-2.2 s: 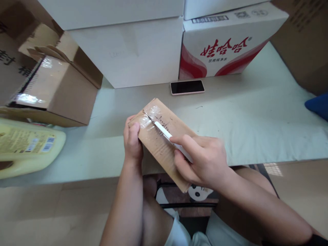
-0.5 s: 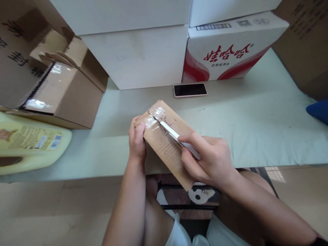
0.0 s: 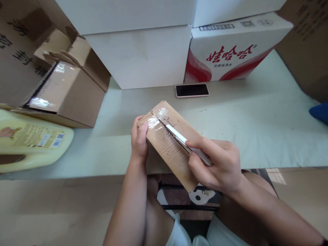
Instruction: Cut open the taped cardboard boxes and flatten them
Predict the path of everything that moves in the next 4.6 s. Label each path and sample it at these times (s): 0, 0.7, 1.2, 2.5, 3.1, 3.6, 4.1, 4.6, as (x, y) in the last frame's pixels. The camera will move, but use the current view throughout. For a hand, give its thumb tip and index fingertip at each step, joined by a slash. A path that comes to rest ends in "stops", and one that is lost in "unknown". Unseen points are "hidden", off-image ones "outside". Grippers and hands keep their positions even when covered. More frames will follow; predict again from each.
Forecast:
small taped brown cardboard box: (174, 145) (179, 145) (179, 145) (159, 151) (175, 135) (169, 127) (170, 128) (170, 129)
white utility knife: (186, 142) (207, 140) (214, 105) (190, 125) hidden hidden hidden hidden
right hand: (197, 151)/(188, 152) (219, 147)/(210, 148) (221, 117)/(216, 108) (186, 136)/(177, 135) (197, 129)/(192, 118) (192, 130)/(189, 122) (191, 130)/(187, 125) (191, 130)/(187, 126)

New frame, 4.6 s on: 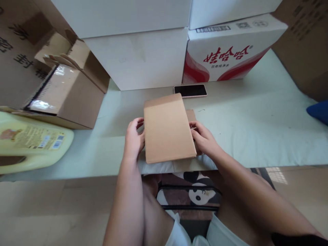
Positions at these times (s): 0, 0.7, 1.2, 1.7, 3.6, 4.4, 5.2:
small taped brown cardboard box: (169, 130) (169, 130) (169, 130) (169, 130) (166, 138) (173, 141) (173, 141)
white utility knife: hidden hidden hidden hidden (202, 123) (202, 112) (201, 113)
left hand: (151, 127)/(146, 120) (152, 128)/(152, 123) (154, 129)/(151, 123) (154, 129)/(151, 122) (149, 127)/(148, 123) (157, 130)/(155, 124) (157, 130)/(155, 124)
right hand: (189, 130)/(185, 127) (188, 130)/(183, 130) (188, 130)/(183, 130) (189, 130)/(181, 132) (200, 124)/(197, 123) (204, 119)/(203, 117) (203, 119)/(202, 116)

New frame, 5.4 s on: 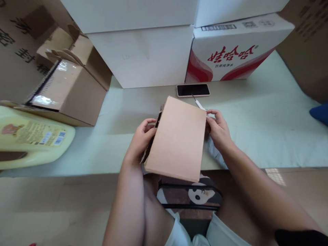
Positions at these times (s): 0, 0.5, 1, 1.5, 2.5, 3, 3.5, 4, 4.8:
small taped brown cardboard box: (176, 139) (176, 140) (176, 139) (176, 139) (176, 139) (176, 139) (175, 139) (176, 134) (175, 133)
white utility knife: (204, 111) (205, 111) (205, 111) (205, 111) (204, 112) (205, 112) (206, 111) (207, 112) (204, 119)
right hand: (206, 118)/(205, 115) (205, 117)/(204, 117) (204, 119)/(204, 117) (204, 120)/(204, 118) (201, 120)/(201, 119) (203, 121)/(203, 118) (204, 121)/(204, 117) (204, 121)/(204, 116) (200, 122)/(199, 119)

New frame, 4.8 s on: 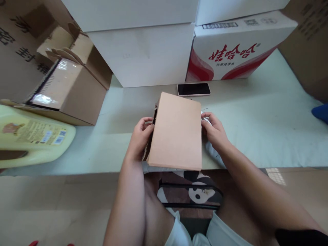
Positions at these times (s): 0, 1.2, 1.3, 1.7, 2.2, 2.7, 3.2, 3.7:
white utility knife: (205, 118) (204, 125) (204, 125) (205, 125) (205, 125) stops
right hand: (201, 121)/(199, 119) (195, 124)/(193, 121) (195, 123)/(193, 121) (195, 123)/(193, 121) (195, 123)/(193, 121) (194, 124)/(193, 120) stops

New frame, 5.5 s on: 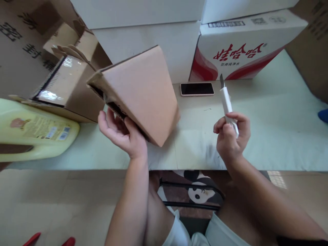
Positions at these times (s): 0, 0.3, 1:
small taped brown cardboard box: (139, 96) (149, 97) (161, 100)
white utility knife: (228, 107) (220, 111) (195, 128)
left hand: (128, 118)/(99, 109) (148, 120)/(124, 111) (155, 123)/(143, 115)

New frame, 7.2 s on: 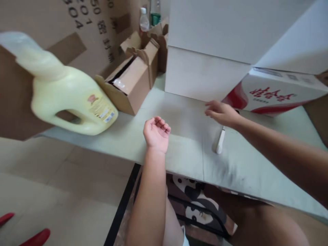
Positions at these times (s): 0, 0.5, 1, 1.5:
long brown cardboard box with open flaps: (131, 79) (130, 81) (184, 129) (213, 147)
left hand: (154, 118)/(158, 120) (140, 122)/(143, 123) (133, 121)/(139, 118) (185, 114)/(192, 117)
right hand: (206, 113)/(204, 107) (123, 97)/(121, 90) (214, 150)/(204, 141) (251, 184)/(243, 149)

